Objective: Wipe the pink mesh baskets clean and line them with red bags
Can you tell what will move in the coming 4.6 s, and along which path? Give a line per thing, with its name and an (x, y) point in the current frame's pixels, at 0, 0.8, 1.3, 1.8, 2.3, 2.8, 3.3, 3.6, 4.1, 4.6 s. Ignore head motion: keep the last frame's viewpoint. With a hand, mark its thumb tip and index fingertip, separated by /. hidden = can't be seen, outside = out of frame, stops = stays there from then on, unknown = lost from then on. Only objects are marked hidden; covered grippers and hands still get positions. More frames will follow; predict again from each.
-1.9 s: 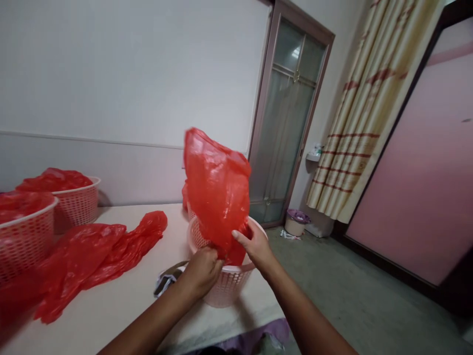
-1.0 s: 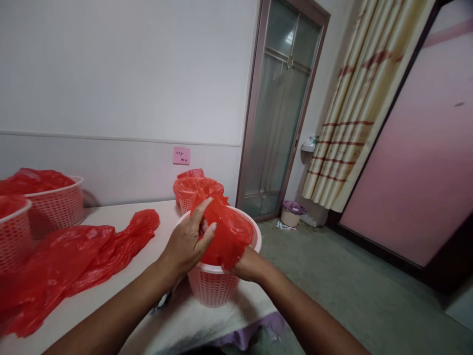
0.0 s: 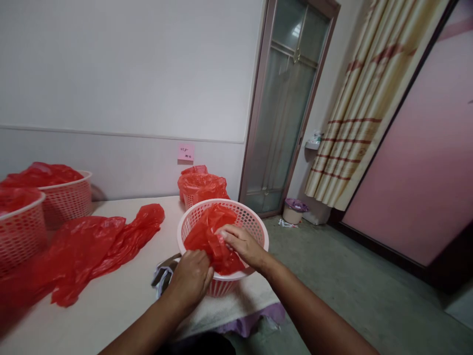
pink mesh basket: (222, 248) (222, 246) (222, 246) (225, 249) (227, 251) (223, 263) (224, 268) (223, 272) (219, 272) (217, 275)
red plastic bag: (213, 237) (214, 235) (230, 236) (229, 245) (228, 243) (224, 252) (225, 252) (225, 253) (222, 254) (221, 262)
left hand: (210, 264)/(210, 271) (220, 258)/(213, 269) (216, 268)/(212, 279) (220, 279)/(217, 291) (217, 285)/(220, 290) (205, 207)/(200, 204) (198, 199)/(197, 203) (198, 200)/(196, 197) stops
right hand: (221, 234)/(214, 238) (239, 259)/(238, 260) (277, 228)/(274, 227) (252, 229)/(254, 221) (258, 213)/(257, 213) (254, 214)/(255, 215) (253, 213)/(255, 216) (259, 207)/(261, 217) (257, 211)/(263, 221) (261, 223)/(267, 227)

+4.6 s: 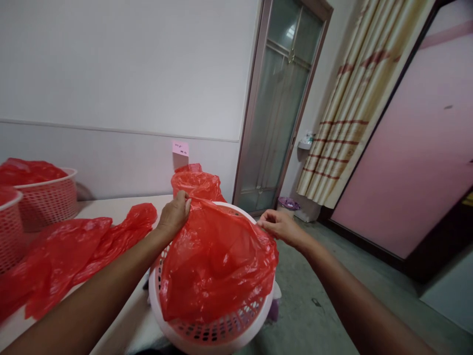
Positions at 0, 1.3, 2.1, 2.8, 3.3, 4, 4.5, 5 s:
pink mesh basket: (212, 276) (215, 269) (217, 263) (219, 263) (221, 268) (220, 271) stops
red plastic bag: (216, 262) (216, 268) (220, 248) (221, 248) (223, 253) (223, 257) (220, 252) (219, 252)
left hand: (191, 199)/(188, 199) (193, 202)/(192, 203) (194, 205)/(199, 200) (190, 212)/(198, 199) (216, 206)/(212, 217) (209, 205)/(200, 206) (201, 198)/(195, 205) (203, 197)/(195, 207)
right hand: (256, 222)/(263, 226) (230, 252)/(235, 255) (242, 214)/(241, 213) (251, 208)/(250, 211) (249, 211)/(250, 213) (248, 211)/(251, 215) (251, 211)/(251, 214) (249, 210)/(247, 207)

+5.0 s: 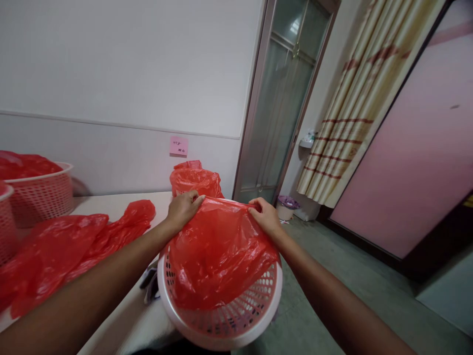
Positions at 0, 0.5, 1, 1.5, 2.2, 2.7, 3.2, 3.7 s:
left hand: (203, 195)/(195, 205) (201, 194)/(192, 206) (201, 197)/(194, 205) (201, 193)/(191, 203) (200, 196)/(193, 206) (200, 194)/(191, 203) (192, 198)/(200, 196) (200, 200)/(195, 208)
right hand: (250, 209)/(249, 206) (249, 205)/(250, 207) (251, 208)/(250, 209) (251, 199)/(256, 210) (248, 206)/(253, 215) (251, 203)/(250, 203) (249, 207)/(243, 205) (244, 204)/(249, 213)

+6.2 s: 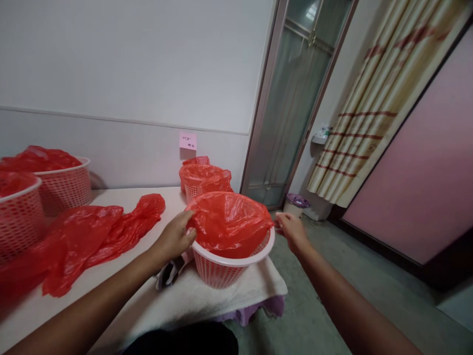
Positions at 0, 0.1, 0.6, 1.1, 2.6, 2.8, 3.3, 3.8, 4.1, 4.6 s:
left hand: (193, 228)/(199, 219) (195, 229)/(199, 228) (187, 235)/(195, 228) (191, 242)/(196, 233) (195, 248)/(204, 233) (202, 251)/(210, 244) (202, 254)/(210, 246) (210, 261)/(209, 253) (222, 258)/(219, 256) (215, 267)/(217, 265)
right hand: (274, 213)/(275, 216) (274, 212)/(273, 212) (226, 245)/(229, 252) (243, 224)/(233, 221) (264, 253)/(262, 242) (266, 256)/(265, 240) (257, 259)/(249, 257) (255, 261)/(249, 263) (262, 257)/(257, 259) (272, 234)/(267, 229)

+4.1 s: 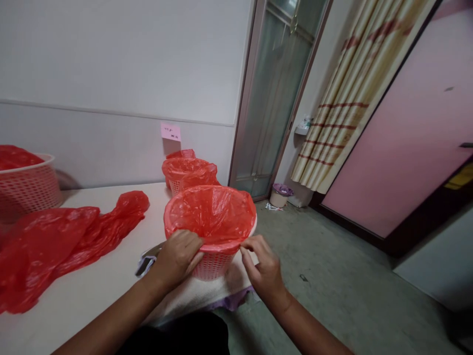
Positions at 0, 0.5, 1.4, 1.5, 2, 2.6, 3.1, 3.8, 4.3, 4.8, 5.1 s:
pink mesh basket: (211, 234) (208, 232) (207, 231) (208, 231) (207, 230) (207, 230) (205, 229) (206, 230) (205, 229) (203, 229) (198, 234)
red plastic bag: (211, 219) (208, 224) (207, 222) (208, 223) (207, 221) (207, 220) (205, 219) (206, 221) (205, 221) (203, 224) (198, 233)
left hand: (206, 250)/(203, 248) (199, 260)/(201, 258) (201, 259)/(203, 256) (201, 261)/(203, 258) (198, 260)/(199, 257) (208, 259)/(204, 254) (208, 258)/(205, 252) (209, 262)/(203, 257) (202, 262)/(198, 257) (201, 267)/(198, 262) (191, 283)/(189, 276)
right hand: (246, 246)/(240, 248) (255, 223)/(251, 218) (253, 214)/(258, 213) (255, 216)/(260, 214) (255, 223)/(257, 224) (243, 227)/(244, 230) (240, 225)/(241, 226) (244, 229)/(248, 233) (254, 229)/(254, 234) (250, 236)/(250, 237) (249, 235)/(247, 239)

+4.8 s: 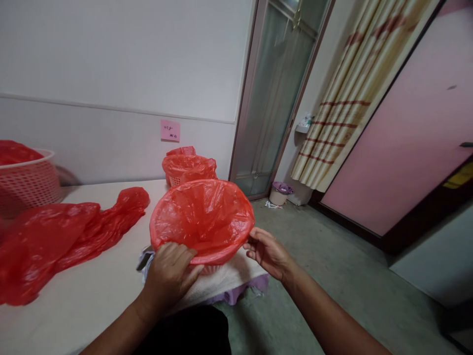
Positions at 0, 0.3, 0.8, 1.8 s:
pink mesh basket: (202, 226) (197, 230) (191, 242) (200, 237)
red plastic bag: (202, 221) (197, 229) (191, 241) (200, 236)
left hand: (199, 262)/(197, 257) (190, 278)/(188, 271) (178, 300)/(177, 290) (194, 288)/(192, 282)
right hand: (248, 233)/(248, 234) (247, 232)/(245, 235) (247, 227)/(247, 234) (252, 213)/(251, 218)

